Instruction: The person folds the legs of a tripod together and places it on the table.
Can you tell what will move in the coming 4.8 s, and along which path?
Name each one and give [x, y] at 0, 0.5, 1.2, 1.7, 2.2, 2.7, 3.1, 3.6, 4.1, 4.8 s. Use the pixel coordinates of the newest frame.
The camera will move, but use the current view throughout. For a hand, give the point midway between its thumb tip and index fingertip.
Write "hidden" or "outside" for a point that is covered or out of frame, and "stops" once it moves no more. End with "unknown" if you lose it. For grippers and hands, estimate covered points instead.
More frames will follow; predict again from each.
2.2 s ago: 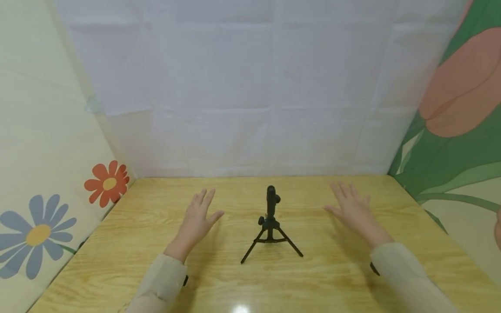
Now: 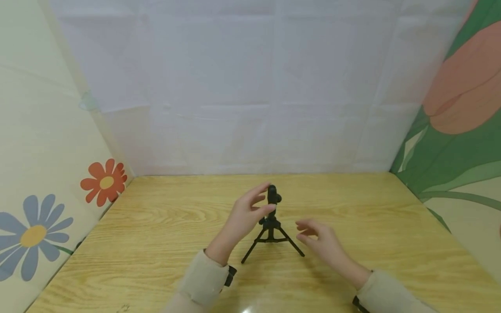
right hand: [288, 229] [281, 232] [277, 234] [274, 234] [272, 232] [272, 230] stops

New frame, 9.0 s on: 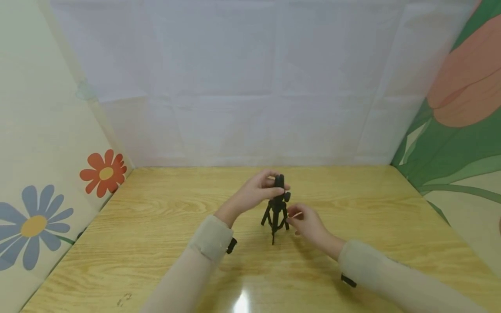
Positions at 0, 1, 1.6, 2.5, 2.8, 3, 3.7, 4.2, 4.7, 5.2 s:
left hand: [275, 184] [256, 203] [258, 216] [261, 223] [261, 222] [261, 222] [259, 222] [262, 224] [261, 225] [256, 227]
right hand: [279, 216] [279, 222] [278, 223] [272, 224] [271, 224] [271, 224] [271, 224] [272, 225] [273, 225] [279, 226]

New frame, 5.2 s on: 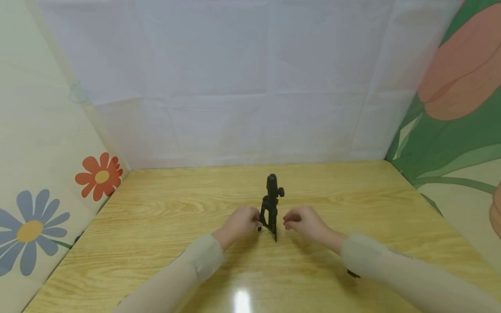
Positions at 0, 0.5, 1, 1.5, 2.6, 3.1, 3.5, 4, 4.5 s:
left hand: [253, 225] [252, 230] [254, 233] [252, 218] [260, 215] stops
right hand: [276, 223] [271, 230] [273, 227] [274, 225] [272, 219] [272, 216] stops

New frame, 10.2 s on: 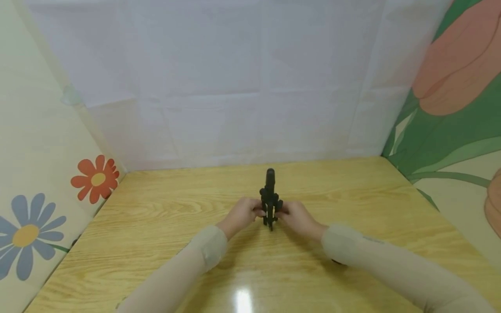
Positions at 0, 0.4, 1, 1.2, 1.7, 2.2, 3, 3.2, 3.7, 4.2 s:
left hand: [259, 211] [259, 212] [260, 213] [260, 214] [259, 214] [254, 209] [258, 172] [267, 172] [266, 181] [246, 189]

